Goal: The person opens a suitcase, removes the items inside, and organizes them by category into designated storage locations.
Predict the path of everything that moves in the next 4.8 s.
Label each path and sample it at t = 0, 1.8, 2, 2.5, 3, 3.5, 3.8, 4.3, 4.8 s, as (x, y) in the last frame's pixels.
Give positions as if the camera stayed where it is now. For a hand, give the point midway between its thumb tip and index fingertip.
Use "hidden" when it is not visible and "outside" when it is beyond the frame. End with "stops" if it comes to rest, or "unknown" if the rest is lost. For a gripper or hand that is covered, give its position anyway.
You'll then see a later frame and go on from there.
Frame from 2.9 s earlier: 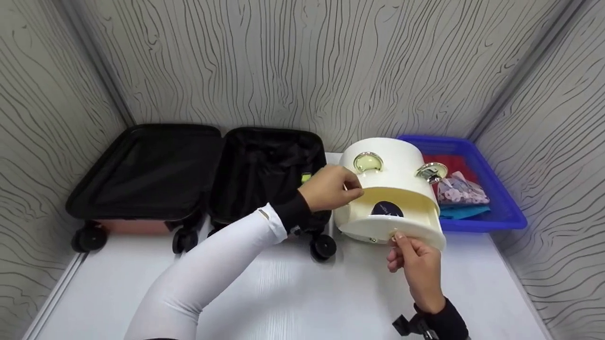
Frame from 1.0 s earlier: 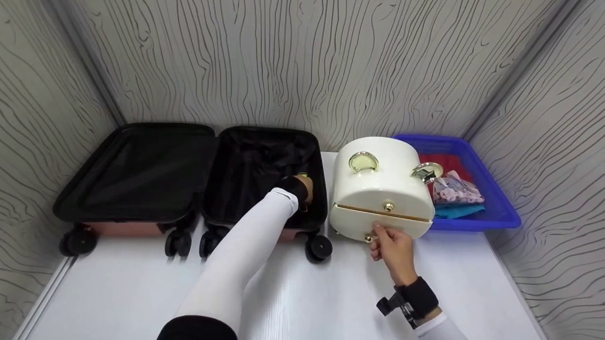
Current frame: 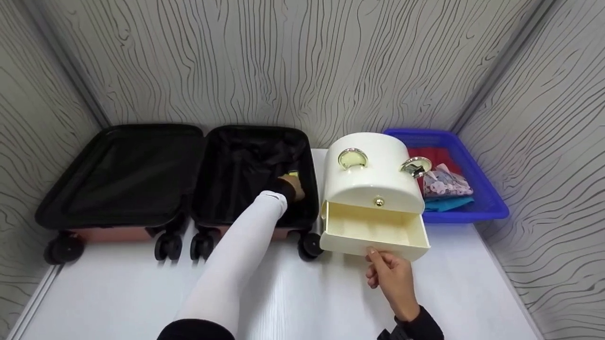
cream middle drawer with gold knob: (373, 235) (378, 240) (377, 240) (377, 240) (375, 230) (372, 217) stops
right hand: (373, 263) (375, 269) (375, 270) (375, 269) (375, 253) (372, 231) (370, 226) (367, 242) (366, 245)

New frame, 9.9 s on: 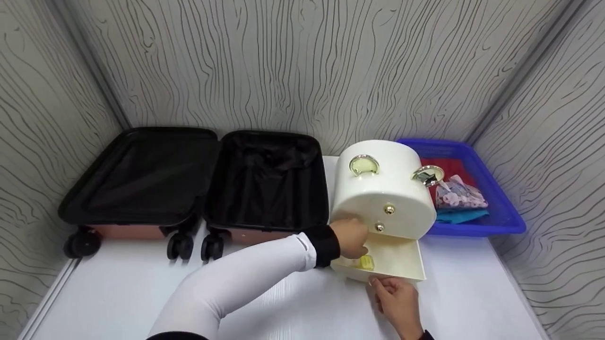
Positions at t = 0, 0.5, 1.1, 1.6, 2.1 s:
cream cosmetic organizer box: (382, 190) (382, 190) (382, 190) (382, 190) (375, 173)
cream bottom drawer with gold knob: (378, 260) (377, 251) (374, 239) (372, 233) (369, 217)
left hand: (366, 257) (354, 230) (322, 220) (315, 224) (305, 224)
right hand: (379, 292) (378, 276) (376, 253) (375, 243) (372, 228)

